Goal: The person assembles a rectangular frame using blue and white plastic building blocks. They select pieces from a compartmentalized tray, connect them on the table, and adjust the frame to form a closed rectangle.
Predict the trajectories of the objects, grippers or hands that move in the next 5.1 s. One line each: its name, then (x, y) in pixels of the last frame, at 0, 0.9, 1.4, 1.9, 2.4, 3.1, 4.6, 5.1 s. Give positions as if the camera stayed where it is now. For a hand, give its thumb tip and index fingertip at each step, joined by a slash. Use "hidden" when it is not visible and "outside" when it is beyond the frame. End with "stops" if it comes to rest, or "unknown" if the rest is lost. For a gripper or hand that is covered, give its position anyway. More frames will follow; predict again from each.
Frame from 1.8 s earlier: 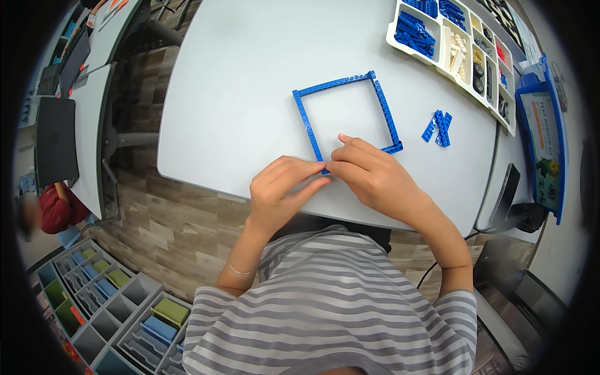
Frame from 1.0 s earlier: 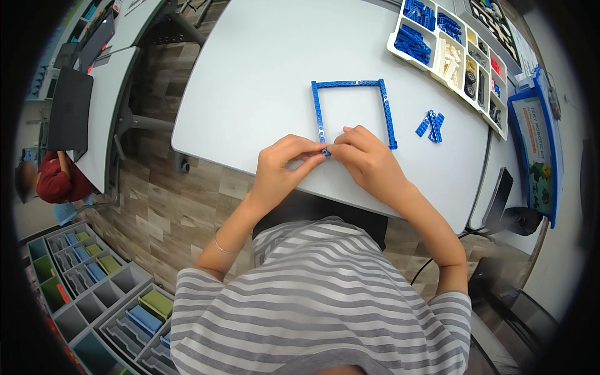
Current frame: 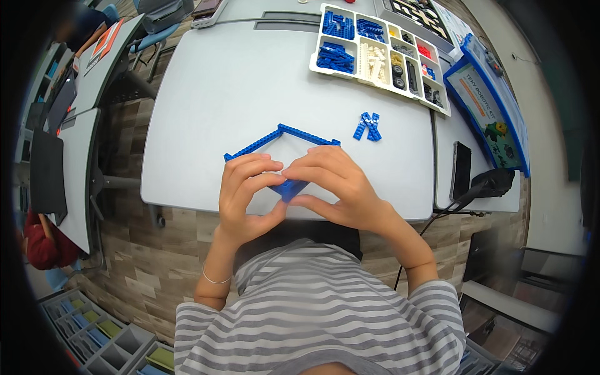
blue square building-block frame: (283, 159) (281, 138) (297, 145) (300, 148) (302, 159) (294, 151) (289, 139) (289, 139)
small blue brick: hidden hidden hidden hidden (358, 105) (277, 192) (278, 179) (277, 177)
left hand: (281, 195)/(282, 178) (280, 187)/(277, 174) (259, 155)/(254, 142) (259, 158)/(258, 148) (275, 185)/(270, 173) (283, 197)/(274, 186) (274, 183)/(276, 167) (278, 185)/(277, 166)
right hand: (295, 202)/(288, 175) (332, 118)/(333, 109) (383, 41)/(386, 39) (383, 22)/(385, 24) (358, 107)/(356, 97) (291, 196)/(284, 189) (288, 189)/(283, 176) (289, 186)/(284, 176)

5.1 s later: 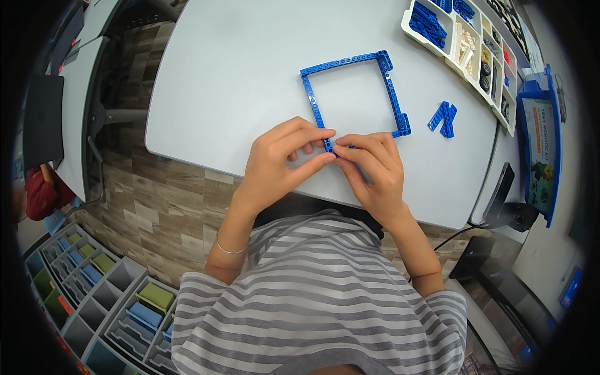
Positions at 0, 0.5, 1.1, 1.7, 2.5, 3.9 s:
blue square building-block frame: (355, 103) (353, 105) (349, 107) (355, 109) (357, 135) (369, 153)
small blue brick: (329, 146) (329, 152) (328, 153) (327, 151) (357, 192) (367, 210)
left hand: (328, 158)/(332, 133) (331, 162)/(331, 143) (330, 159)/(323, 150) (329, 157)/(325, 146) (349, 197)/(351, 186) (350, 219)/(362, 197)
right hand: (340, 160)/(340, 149) (350, 170)/(341, 151) (352, 177)/(343, 154) (342, 172)/(339, 155) (366, 198)/(364, 205) (369, 218)/(363, 224)

